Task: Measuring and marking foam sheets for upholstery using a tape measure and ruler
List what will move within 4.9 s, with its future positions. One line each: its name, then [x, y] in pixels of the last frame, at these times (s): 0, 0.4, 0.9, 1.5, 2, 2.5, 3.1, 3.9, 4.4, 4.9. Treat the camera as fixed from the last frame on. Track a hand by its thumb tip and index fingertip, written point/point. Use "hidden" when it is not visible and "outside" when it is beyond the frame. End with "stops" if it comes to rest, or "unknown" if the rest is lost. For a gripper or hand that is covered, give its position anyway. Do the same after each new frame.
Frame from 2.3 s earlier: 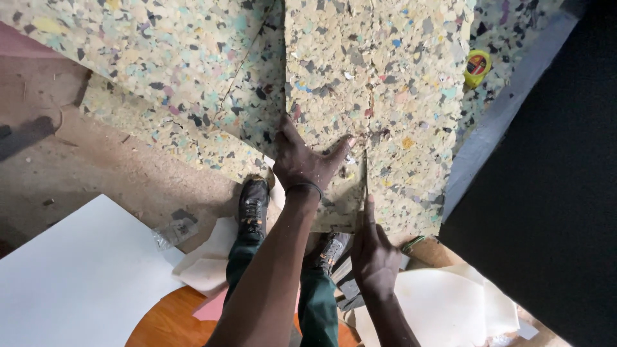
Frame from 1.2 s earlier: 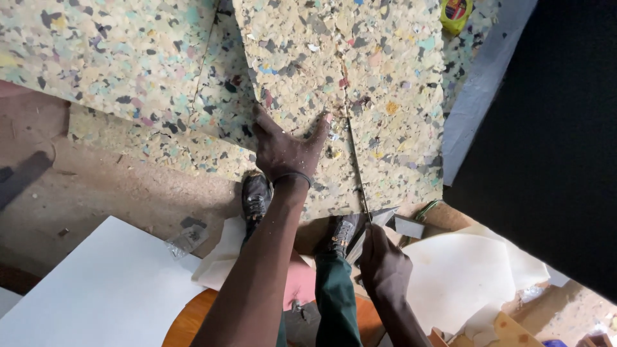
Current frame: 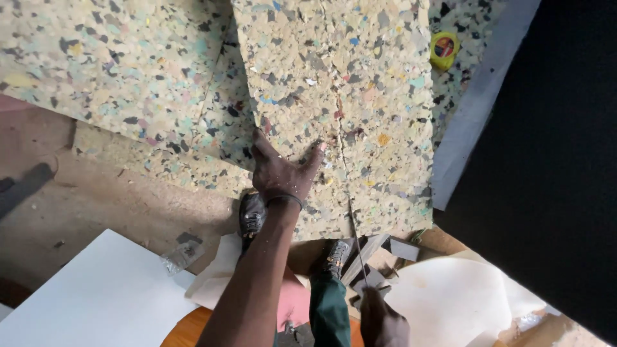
thick speckled foam block: [337, 87] [338, 70] [337, 46] [344, 44] [339, 33] [337, 60] [336, 78] [348, 79] [334, 78] [339, 69]
hacksaw blade: [359, 246] [369, 132] outside outside [327, 24] [350, 180] [345, 213] [357, 219] [344, 237] [481, 294]
left hand: [321, 147]/[262, 126] [328, 146]/[254, 123] [299, 60]/[250, 71] [300, 62]/[253, 74] [295, 62]/[253, 74] [312, 152]/[249, 147] [309, 171]/[277, 200] [310, 170]/[288, 197] [323, 175]/[274, 184] [306, 187]/[261, 205]
right hand: [354, 298]/[361, 288] [376, 219]/[378, 187] [348, 68]/[340, 23] outside [322, 90]/[331, 70] [359, 240]/[356, 204] [349, 257]/[348, 222] [342, 240]/[345, 205] [360, 281]/[350, 249] outside/[504, 326]

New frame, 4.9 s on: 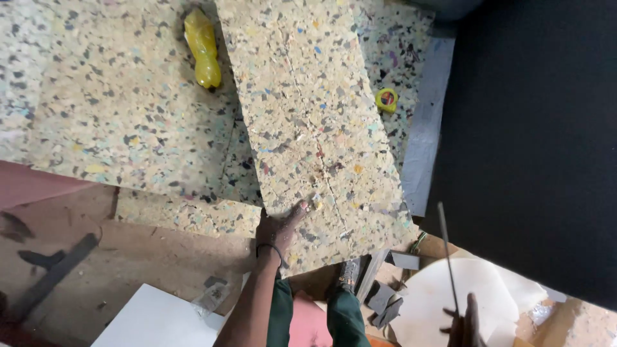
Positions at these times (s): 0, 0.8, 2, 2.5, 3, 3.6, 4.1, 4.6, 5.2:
thick speckled foam block: [316, 125] [302, 163] [305, 162] outside [352, 132] [302, 117] [302, 119] [315, 147] [315, 147]
hacksaw blade: [448, 260] [396, 131] [416, 118] outside [484, 211] [422, 107] hidden hidden [323, 250]
yellow tape measure: [387, 99] [387, 99] [387, 99] [387, 99] [387, 99] [387, 99] [385, 110] [365, 234] [309, 305]
left hand: [308, 203]/[280, 224] [221, 232]/[237, 236] [240, 137]/[210, 122] [256, 36]/outside [296, 220]/[303, 222] [265, 218]/[257, 222] [265, 219]/[263, 218] [308, 227]/[282, 215] [310, 293]/[312, 295]
right hand: [462, 300]/[469, 279] [378, 182]/[397, 201] [376, 180]/[389, 179] [501, 36]/[493, 17] [393, 264]/[400, 248] [400, 137]/[412, 141] [386, 114]/[396, 100] [357, 241]/[367, 223] [327, 308]/[327, 299]

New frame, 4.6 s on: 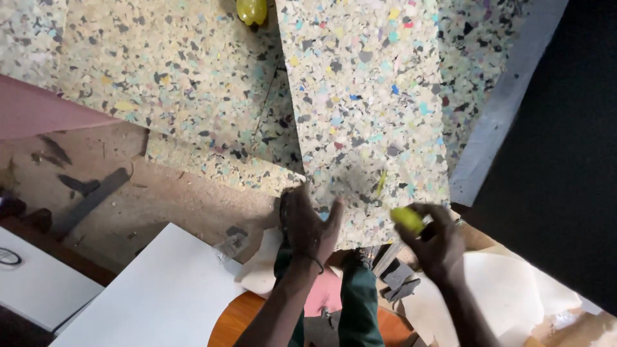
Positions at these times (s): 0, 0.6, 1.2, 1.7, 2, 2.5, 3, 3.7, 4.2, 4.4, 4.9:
hacksaw blade: hidden [352, 226] [387, 198] [372, 190] [375, 184] [393, 223] [381, 237] [371, 210] [368, 213] [368, 212] [365, 205]
yellow tape measure: [407, 220] [331, 285] [296, 253] [301, 240] [294, 234] [300, 243] stops
left hand: [341, 201]/[313, 183] [334, 273]/[335, 273] [312, 257]/[311, 250] [312, 240]/[312, 233] [307, 235]/[306, 229] [310, 241]/[312, 237] stops
right hand: [395, 225]/[411, 207] [348, 288]/[349, 278] [372, 243]/[379, 236] [365, 235]/[372, 229] [375, 222]/[376, 221] [398, 264]/[400, 258] [386, 275]/[382, 273] [366, 249]/[365, 246] stops

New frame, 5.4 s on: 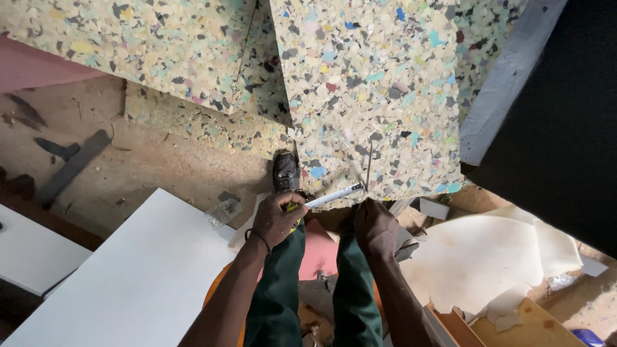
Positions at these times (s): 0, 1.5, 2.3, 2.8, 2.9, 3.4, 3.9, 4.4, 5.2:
thick speckled foam block: [366, 56] [366, 33] [355, 42] [359, 37] [359, 38] [353, 27] [360, 28] [394, 89] [395, 79]
hacksaw blade: [369, 169] [353, 181] [352, 194] [352, 202] [317, 212] [425, 228] [496, 23] [530, 34] outside
yellow tape measure: [291, 209] [321, 97] [318, 96] [319, 93] [322, 94] [320, 97] [283, 116] [327, 189] outside
left hand: [304, 207]/[305, 206] [330, 93]/[325, 94] [323, 90]/[322, 87] [323, 89]/[322, 85] [325, 89]/[323, 86] [329, 94]/[325, 93] [278, 82]/[277, 82] [329, 154]/[324, 157] outside
right hand: [361, 211]/[365, 218] [365, 222]/[362, 208] [370, 193]/[363, 194] [343, 199]/[344, 193] [342, 201]/[345, 196] [385, 208]/[389, 209] [440, 82]/[470, 77] [474, 99]/[492, 90] [403, 4]/[398, 17]

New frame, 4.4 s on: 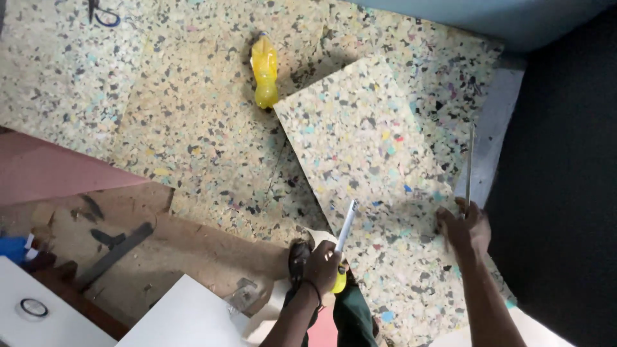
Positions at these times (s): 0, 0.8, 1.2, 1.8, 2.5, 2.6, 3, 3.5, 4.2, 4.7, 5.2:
thick speckled foam block: [386, 198] [386, 189] stops
hacksaw blade: [470, 169] [372, 130] [309, 67] [305, 60] [307, 55] [315, 53] [356, 103] [331, 86] [328, 84] [324, 79] [328, 89]
yellow tape measure: [337, 280] [265, 124] [267, 115] [267, 120] [263, 115] [266, 117] [269, 119] [269, 119] [268, 117] [313, 108] [313, 108]
left hand: [338, 251]/[334, 252] [270, 119]/[273, 121] [278, 113]/[278, 111] [278, 116]/[277, 116] [270, 115]/[276, 115] [270, 116]/[276, 112] [272, 117]/[278, 114] [271, 117]/[277, 112] [270, 113]/[274, 110] [311, 100]/[316, 93] [312, 100]/[316, 95]
right hand: [442, 211]/[456, 202] [378, 164]/[377, 167] [324, 105]/[326, 93] [328, 82]/[333, 88] [323, 78]/[323, 72] [330, 79]/[332, 75] [370, 132]/[375, 130] [355, 118]/[347, 99] [355, 110]/[339, 93] [346, 102]/[331, 87] [347, 115]/[335, 98]

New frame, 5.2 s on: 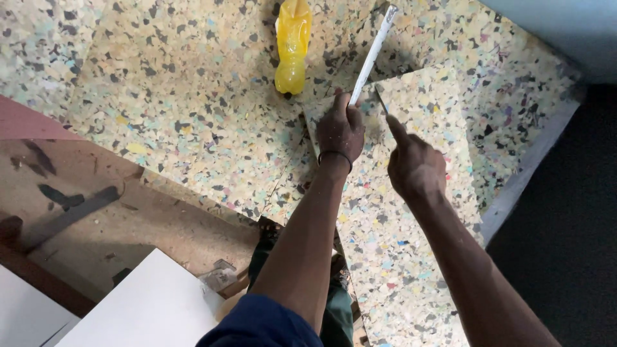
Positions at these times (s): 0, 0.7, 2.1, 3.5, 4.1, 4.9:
thick speckled foam block: [397, 212] [401, 211] [403, 180] stops
hacksaw blade: [382, 103] [374, 96] hidden [404, 223] [408, 217] [404, 296]
yellow tape measure: [349, 114] [357, 127] [351, 251] outside [414, 6] [394, 165]
left hand: [351, 104]/[356, 97] [349, 102]/[354, 98] [361, 215]/[367, 222] [440, 12]/[400, 34] [426, 21]/[382, 38] [420, 216]/[412, 165]
right hand: [400, 145]/[385, 116] [389, 127]/[374, 106] [417, 222]/[416, 195] [387, 248]/[386, 251] [397, 248]/[393, 246] [387, 325]/[379, 329]

